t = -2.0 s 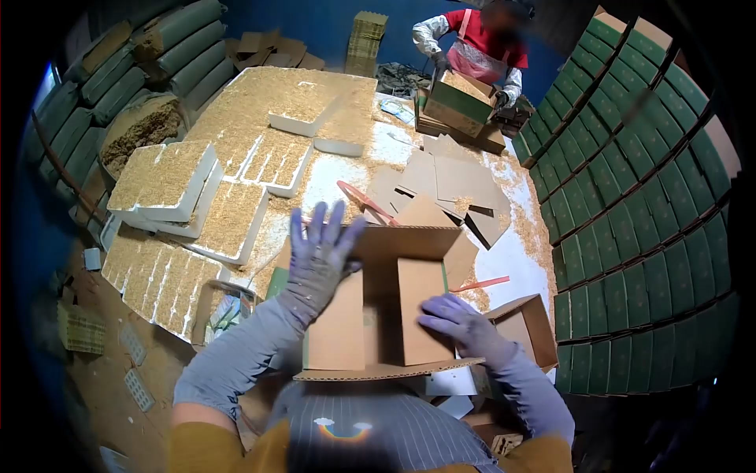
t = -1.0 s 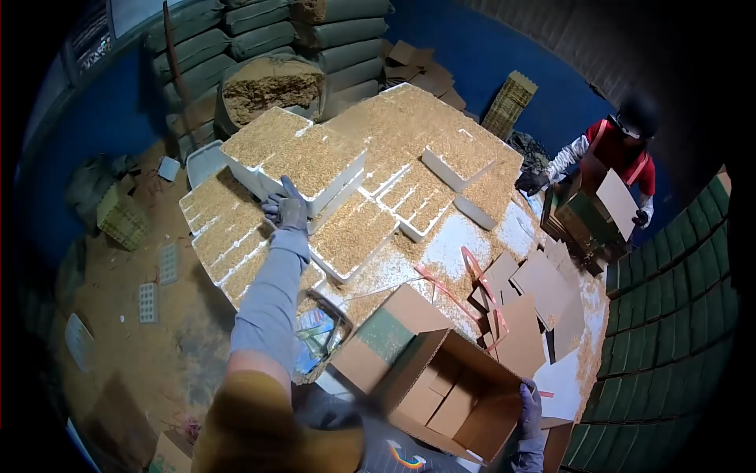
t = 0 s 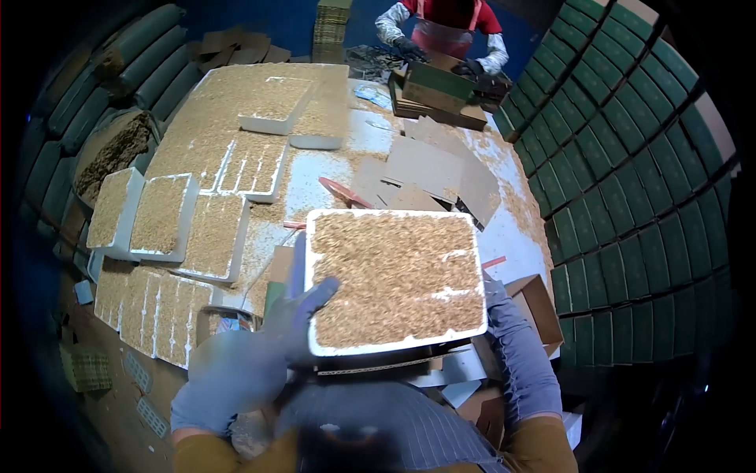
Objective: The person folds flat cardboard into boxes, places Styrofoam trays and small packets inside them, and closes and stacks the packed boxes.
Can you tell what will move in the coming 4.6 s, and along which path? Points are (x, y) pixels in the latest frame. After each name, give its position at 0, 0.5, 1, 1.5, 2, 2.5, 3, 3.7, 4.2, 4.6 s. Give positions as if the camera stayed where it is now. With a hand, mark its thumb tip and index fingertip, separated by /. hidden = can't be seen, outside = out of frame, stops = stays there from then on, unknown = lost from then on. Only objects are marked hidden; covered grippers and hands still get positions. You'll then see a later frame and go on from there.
green and brown cardboard box: (384, 362) (384, 362) (384, 362) (384, 362) (384, 362) (384, 362) (379, 327) (586, 410) (558, 314) (539, 318)
Styrofoam tray covered with husks: (395, 280) (398, 296) (386, 327) (369, 329) (369, 329) hidden hidden hidden hidden hidden
brown cardboard sheet: (413, 199) (413, 199) (423, 226) (427, 205) (490, 221) (381, 337) (382, 334) (587, 406) (547, 317) (545, 319)
left hand: (334, 286)/(316, 238) (347, 316)/(327, 275) (346, 331)/(317, 297) (227, 347)/(217, 339) (266, 339)/(251, 333) (358, 346)/(351, 337) (344, 334)/(320, 310) (501, 300)/(482, 270) (498, 310)/(492, 306) (335, 377)/(337, 353)
right hand: (439, 254)/(432, 256) (441, 262)/(429, 269) (439, 226)/(439, 224) (468, 197)/(466, 194) (523, 276)/(528, 257) (407, 366)/(401, 362) (411, 328)/(419, 308) (567, 442)/(564, 430) (551, 348)/(542, 341) (485, 365)/(486, 357)

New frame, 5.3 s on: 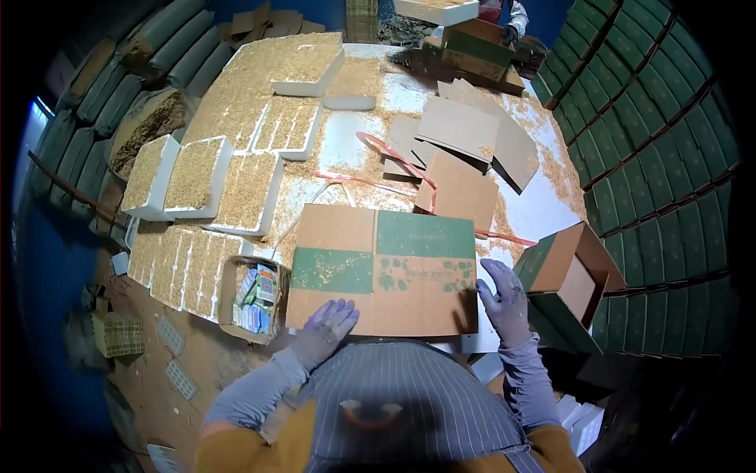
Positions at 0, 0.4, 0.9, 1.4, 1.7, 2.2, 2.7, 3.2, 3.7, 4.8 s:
green and brown cardboard box: (384, 272) (379, 250) (396, 291) (400, 267) (397, 274) (398, 271) (401, 278) (394, 280) stops
Styrofoam tray with three rows of husks: (207, 274) (207, 274) (207, 274) (207, 274) (207, 274) (207, 274) (177, 290) (428, 189) (397, 285) (384, 280)
brown cardboard sheet: (459, 192) (459, 192) (459, 192) (459, 192) (459, 192) (459, 192) (459, 192) (459, 192) (459, 192) (503, 184)
left hand: (344, 325)/(355, 311) (334, 251)/(335, 238) (393, 296)/(428, 260) (359, 261)/(351, 207) (327, 263)/(329, 237) (207, 318)/(190, 318) (158, 314)/(153, 300) (320, 215)/(318, 188) (339, 282)/(324, 245) (238, 297)/(233, 299)
right hand: (480, 286)/(487, 262) (469, 248)/(470, 214) (410, 309)/(420, 299) (466, 265)/(468, 235) (476, 233)/(465, 198) (477, 220)/(467, 226) (487, 229)/(476, 224) (465, 199)/(456, 202) (463, 218)/(455, 227) (555, 198)/(553, 181)

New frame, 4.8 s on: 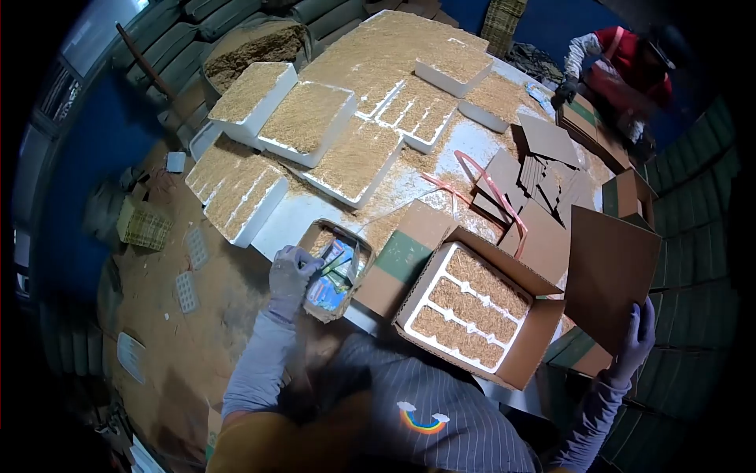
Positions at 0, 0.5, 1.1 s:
brown cardboard sheet: (610, 278) (597, 302) (592, 296)
left hand: (317, 263)/(310, 263) (332, 271)/(322, 261) (319, 274)/(306, 269)
right hand: (637, 307)/(640, 292) (611, 346)/(619, 329) (606, 338)/(614, 322)

